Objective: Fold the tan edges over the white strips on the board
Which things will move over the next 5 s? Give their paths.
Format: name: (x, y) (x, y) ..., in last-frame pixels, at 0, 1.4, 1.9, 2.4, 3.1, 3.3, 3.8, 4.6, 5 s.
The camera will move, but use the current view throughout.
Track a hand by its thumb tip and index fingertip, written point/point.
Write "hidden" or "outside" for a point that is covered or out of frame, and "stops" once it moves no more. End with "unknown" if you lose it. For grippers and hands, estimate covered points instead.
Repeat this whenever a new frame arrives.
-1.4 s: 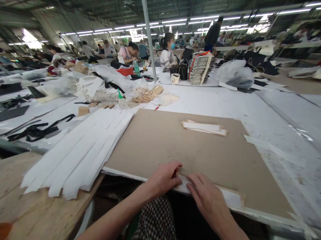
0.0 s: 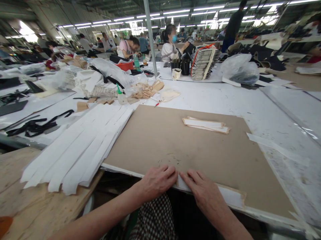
white strip with folded tan edges: (211, 189) hidden hidden (203, 190) (210, 193) (209, 192) (201, 207) (177, 234) outside
left hand: (171, 182)/(176, 177) (170, 186)/(171, 185) unknown

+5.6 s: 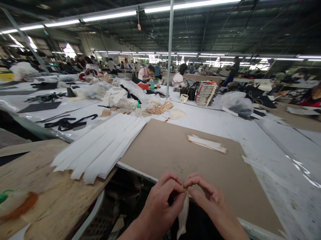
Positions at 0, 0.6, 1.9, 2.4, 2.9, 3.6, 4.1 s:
white strip with folded tan edges: (183, 213) (181, 216) (186, 201) (185, 186) (188, 186) (187, 188) (194, 189)
left hand: (183, 193)/(185, 199) (184, 191)/(185, 197) (180, 177)/(178, 184) (162, 164)/(161, 167) (166, 170)/(165, 168) (180, 186)/(181, 184) (181, 194)/(182, 181)
right hand: (188, 188)/(187, 192) (188, 188)/(187, 192) (187, 191)/(186, 199) (207, 195)/(207, 204) (212, 193)/(210, 191) (188, 191)/(181, 181) (213, 201)/(212, 196)

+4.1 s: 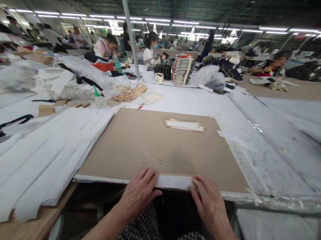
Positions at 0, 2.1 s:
white strip with folded tan edges: (174, 181) (179, 120)
left hand: (160, 190)/(161, 175) (175, 152)/(178, 148)
right hand: (193, 188)/(192, 182) (218, 171)/(214, 166)

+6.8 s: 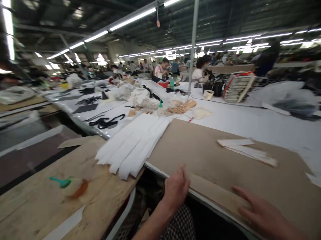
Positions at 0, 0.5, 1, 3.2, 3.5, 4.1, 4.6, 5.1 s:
tan fabric strip: (220, 195) (202, 187) hidden (209, 186) stops
plain white strip: hidden hidden (134, 146) (187, 213) (216, 219) (209, 184) (208, 185) (208, 187)
left hand: (181, 179)/(178, 163) (137, 158)/(139, 156) (135, 147)/(133, 150) (200, 235)/(199, 225) (194, 207)/(195, 203) (195, 174)/(192, 168) (193, 174)/(192, 170) (187, 173)/(186, 168)

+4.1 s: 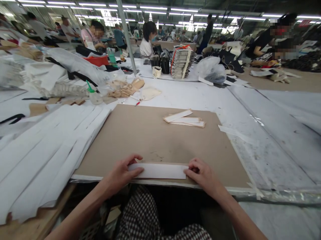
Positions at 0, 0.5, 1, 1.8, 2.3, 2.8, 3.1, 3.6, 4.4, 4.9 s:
left hand: (143, 168)/(142, 161) (142, 169)/(143, 163) (134, 171)/(136, 163) (134, 173)/(134, 166) (131, 172)/(137, 165) (131, 178)/(141, 174) (155, 176)/(164, 174) (180, 182)/(182, 177) stops
right hand: (186, 170)/(191, 175) (185, 170)/(189, 175) (184, 175)/(189, 177) (185, 176)/(189, 175) (186, 175)/(180, 172) (203, 171)/(196, 174) (197, 182)/(192, 174) (190, 186)/(189, 173) (191, 176)/(188, 166) (192, 174)/(192, 163)

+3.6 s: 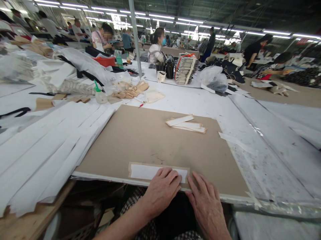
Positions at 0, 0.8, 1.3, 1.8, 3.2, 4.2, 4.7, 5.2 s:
left hand: (180, 186)/(182, 181) (179, 187)/(182, 180) (179, 187)/(182, 180) (182, 191)/(184, 180) (181, 193)/(182, 183) (181, 178)/(186, 174) stops
right hand: (190, 191)/(188, 177) (191, 181)/(188, 170) (192, 178)/(192, 168) (194, 182)/(194, 172) (194, 183)/(185, 180) (197, 178)/(188, 171) (197, 175)/(187, 170) (194, 174)/(185, 171)

